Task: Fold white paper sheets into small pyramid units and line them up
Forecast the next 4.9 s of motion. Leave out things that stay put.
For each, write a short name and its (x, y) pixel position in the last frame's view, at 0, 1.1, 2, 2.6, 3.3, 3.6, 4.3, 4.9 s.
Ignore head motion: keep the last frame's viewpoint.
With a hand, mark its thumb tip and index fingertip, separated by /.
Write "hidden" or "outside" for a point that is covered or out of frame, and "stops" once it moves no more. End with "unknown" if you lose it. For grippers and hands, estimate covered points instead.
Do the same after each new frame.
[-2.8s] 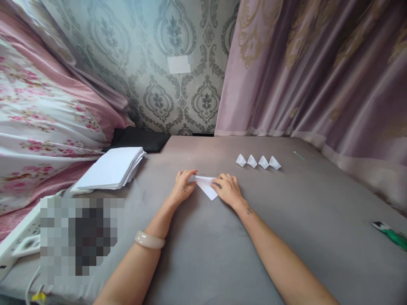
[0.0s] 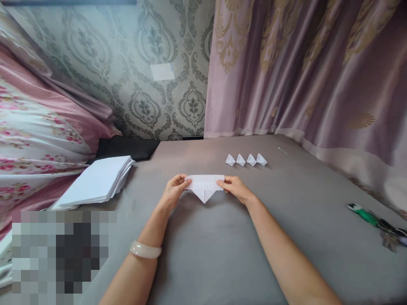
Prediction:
left hand: (192, 180)/(190, 180) (198, 195)/(199, 198) (194, 192)/(190, 199) (193, 193)/(190, 198) (191, 195)/(207, 190) (202, 198)/(209, 194) (195, 208)/(198, 210) (199, 191)/(200, 192)
right hand: (218, 182)/(215, 184) (226, 193)/(224, 196) (226, 189)/(226, 193) (225, 190)/(226, 193) (228, 190)/(231, 192) (224, 190)/(215, 189) (223, 197)/(220, 192) (225, 186)/(223, 185)

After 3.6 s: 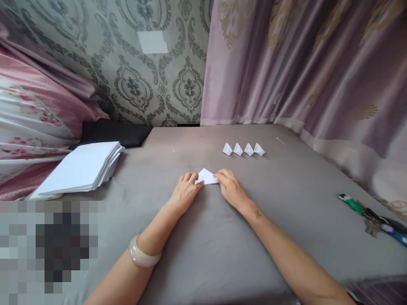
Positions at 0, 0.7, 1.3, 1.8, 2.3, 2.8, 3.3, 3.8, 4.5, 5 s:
white paper sheet being folded: (206, 177) (204, 177) (205, 175) (199, 157) (182, 176) (179, 179) (180, 180) (181, 182) (186, 183) (190, 183)
left hand: (197, 187)/(205, 183) (190, 197)/(193, 199) (194, 180)/(196, 182) (188, 170)/(191, 174) (172, 162)/(179, 160) (174, 163)/(178, 156) (177, 165)/(179, 156) (179, 165)/(182, 156) (183, 169)/(187, 158) (185, 169)/(189, 159)
right hand: (221, 179)/(211, 178) (220, 187)/(216, 182) (222, 176)/(219, 174) (199, 152)/(204, 144) (183, 171)/(186, 164) (180, 173)/(174, 160) (181, 173)/(178, 160) (183, 168)/(180, 160) (186, 165)/(182, 161) (189, 163)/(185, 164)

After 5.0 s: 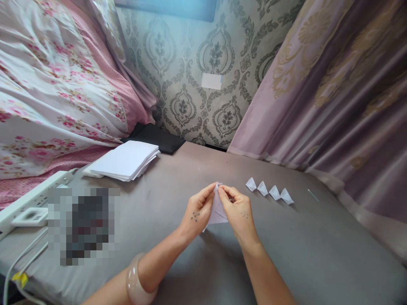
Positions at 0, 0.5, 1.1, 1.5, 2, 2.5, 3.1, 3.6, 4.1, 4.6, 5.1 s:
white paper sheet being folded: (217, 209) (211, 214) (211, 209) (214, 211) (210, 212) (208, 212) (212, 214) (214, 220) (213, 221) (219, 213) (228, 211)
left hand: (216, 194)/(221, 184) (215, 190)/(218, 188) (210, 184)/(212, 186) (214, 189)/(214, 188) (212, 188)/(210, 190) (211, 187)/(212, 186) (215, 191)/(212, 191) (215, 193)/(211, 195) (215, 195)/(212, 196) (212, 198)/(215, 191) (222, 210)/(231, 208)
right hand: (221, 189)/(215, 188) (216, 192)/(210, 195) (216, 191)/(214, 187) (214, 191)/(214, 185) (213, 192)/(209, 185) (218, 200)/(208, 182) (218, 190)/(211, 191) (214, 194)/(210, 198) (213, 199)/(213, 203) (220, 198)/(220, 199) (220, 203)/(223, 204)

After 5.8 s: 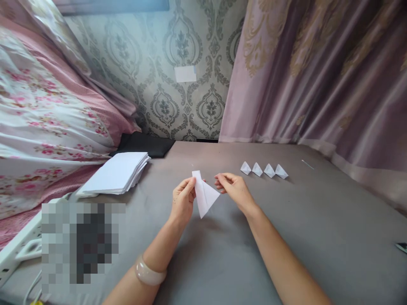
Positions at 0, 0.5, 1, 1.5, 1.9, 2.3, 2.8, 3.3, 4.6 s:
white paper sheet being folded: (205, 196) (200, 194) (201, 195) (201, 196) (206, 199) (207, 199) (210, 199) (208, 205) (205, 200)
left hand: (195, 179)/(199, 180) (196, 180)/(199, 180) (198, 182)/(197, 175) (201, 184)/(198, 175) (206, 186)/(205, 177) (205, 186)/(205, 177) (208, 187)/(208, 178) (207, 184)/(208, 182) (200, 182)/(200, 182)
right hand: (216, 177)/(215, 181) (204, 188)/(199, 181) (204, 189)/(198, 177) (205, 186)/(200, 180) (210, 184)/(207, 179) (211, 183)/(205, 176) (211, 181)/(208, 180) (209, 184)/(205, 186) (202, 187)/(199, 179)

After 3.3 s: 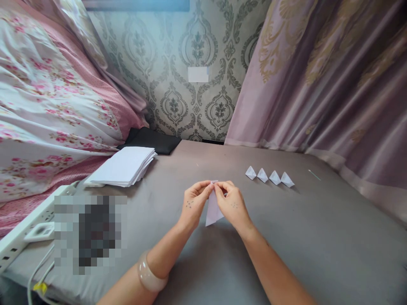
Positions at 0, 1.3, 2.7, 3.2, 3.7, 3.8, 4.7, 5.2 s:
white paper sheet being folded: (214, 207) (211, 201) (211, 209) (216, 210) (217, 217) (222, 218) (236, 211) (234, 210)
left hand: (215, 185)/(215, 184) (208, 182)/(208, 183) (210, 183)/(210, 182) (213, 186)/(212, 187) (221, 190)/(217, 193) (225, 191)/(221, 194) (232, 201)/(232, 199) (234, 212)/(235, 208)
right hand: (216, 185)/(211, 187) (210, 187)/(207, 180) (217, 180)/(209, 182) (211, 187)/(213, 189) (215, 197)/(216, 196) (219, 198)/(220, 197) (240, 193)/(238, 192) (236, 193)/(235, 192)

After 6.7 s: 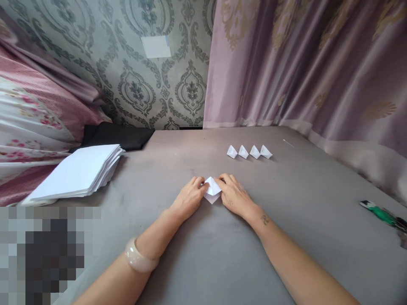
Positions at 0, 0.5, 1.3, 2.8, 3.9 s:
left hand: (201, 190)/(210, 188) (197, 194)/(207, 192) (206, 192)/(204, 193) (208, 190)/(211, 192) (202, 186)/(200, 191)
right hand: (225, 189)/(212, 180) (230, 192)/(215, 188) (213, 194)/(220, 189) (216, 200)/(212, 191) (223, 186)/(223, 192)

